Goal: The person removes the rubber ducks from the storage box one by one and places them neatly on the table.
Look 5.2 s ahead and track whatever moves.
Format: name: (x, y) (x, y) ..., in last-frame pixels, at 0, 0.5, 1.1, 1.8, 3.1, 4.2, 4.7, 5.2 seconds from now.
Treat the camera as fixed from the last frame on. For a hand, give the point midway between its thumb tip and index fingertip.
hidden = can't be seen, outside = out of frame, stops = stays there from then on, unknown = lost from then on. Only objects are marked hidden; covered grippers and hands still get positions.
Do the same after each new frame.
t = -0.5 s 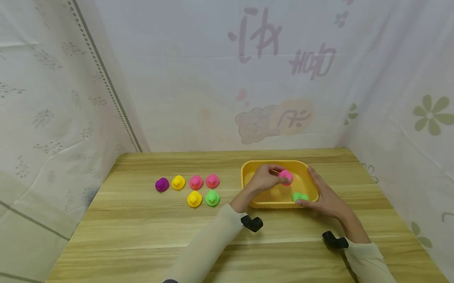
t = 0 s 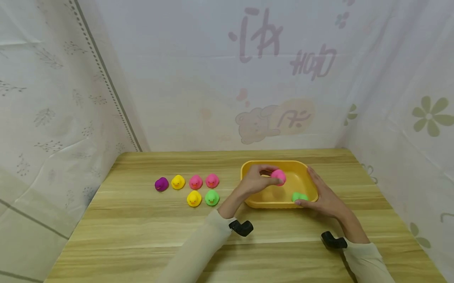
pink rubber duck: (279, 177) (268, 175) (247, 174) (215, 175) (179, 194) (175, 200) stops
left hand: (277, 177) (265, 175) (243, 174) (210, 175) (171, 192) (169, 195) (182, 181) (207, 178)

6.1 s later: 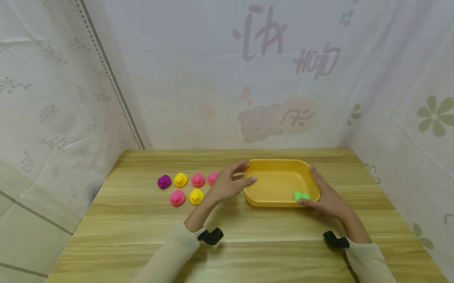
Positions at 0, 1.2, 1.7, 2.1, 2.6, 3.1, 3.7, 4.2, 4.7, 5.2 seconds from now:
green rubber duck: (302, 197) (302, 197) (302, 197) (301, 197) (303, 196) (300, 194) (293, 190) (290, 185) (284, 182) (274, 180)
left hand: (248, 170) (289, 180) (298, 189) (300, 193) (299, 196) (298, 196) (294, 190) (290, 184) (283, 181) (272, 179)

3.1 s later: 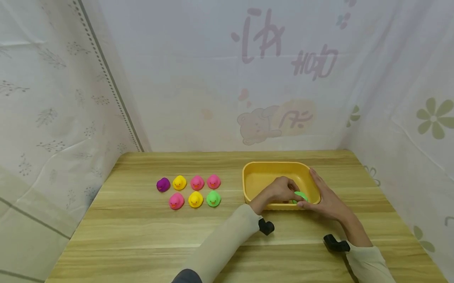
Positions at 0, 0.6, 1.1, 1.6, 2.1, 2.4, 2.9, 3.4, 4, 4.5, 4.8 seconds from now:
green rubber duck: (300, 197) (293, 192) (289, 187) (283, 185) (274, 183) (268, 182) (249, 181) (227, 182) (206, 182) (189, 185) (176, 188)
left hand: (297, 198) (294, 192) (289, 187) (282, 183) (271, 181) (264, 181) (246, 180) (222, 179) (199, 179) (180, 183) (168, 185)

